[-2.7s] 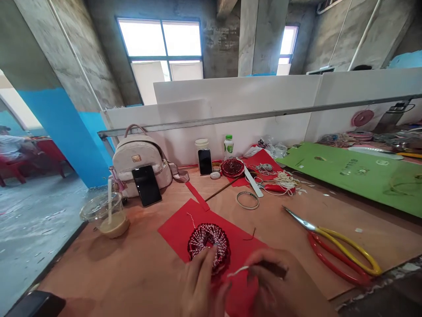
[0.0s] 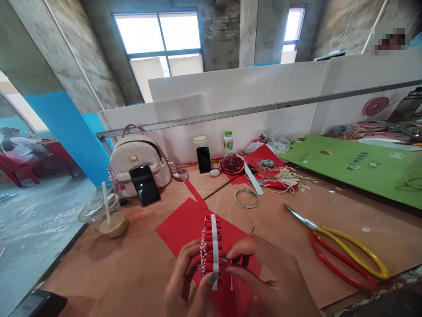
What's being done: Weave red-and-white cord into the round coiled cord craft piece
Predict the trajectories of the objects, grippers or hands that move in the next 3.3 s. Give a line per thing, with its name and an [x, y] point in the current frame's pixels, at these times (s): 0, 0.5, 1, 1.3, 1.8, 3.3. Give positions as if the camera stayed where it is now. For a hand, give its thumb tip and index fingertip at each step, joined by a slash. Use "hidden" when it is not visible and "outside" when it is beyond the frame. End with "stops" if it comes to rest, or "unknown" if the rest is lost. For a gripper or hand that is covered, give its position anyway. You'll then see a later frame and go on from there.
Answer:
round red-and-white coiled craft piece: [212, 252] [212, 250] [211, 250] [211, 251] [211, 252] [200, 252]
short piece of white cord: [231, 277] [232, 274] [234, 285] stops
left hand: [210, 265]/[206, 247] [213, 264]/[208, 247] [213, 267]/[207, 249] [214, 266]/[206, 249] [217, 267]/[209, 251] [216, 271]/[205, 256]
right hand: [226, 263]/[229, 262] [233, 256]/[231, 264] [227, 261]/[228, 257] [234, 258]/[232, 264] [232, 260]/[234, 264] [229, 264]/[229, 263]

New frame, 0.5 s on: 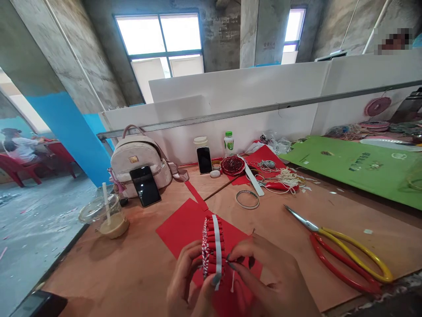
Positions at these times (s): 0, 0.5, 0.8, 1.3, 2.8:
round red-and-white coiled craft piece: [213, 252] [212, 252] [212, 252] [212, 253] [200, 254]
short piece of white cord: [233, 276] [235, 287] stops
left hand: [213, 266]/[209, 248] [214, 269]/[208, 251] [215, 268]/[207, 251] [217, 269]/[210, 253] [216, 273]/[206, 257]
right hand: [234, 258]/[231, 266] [228, 262]/[229, 259] [235, 260]/[233, 266] [233, 261]/[234, 265] [230, 266]/[230, 265]

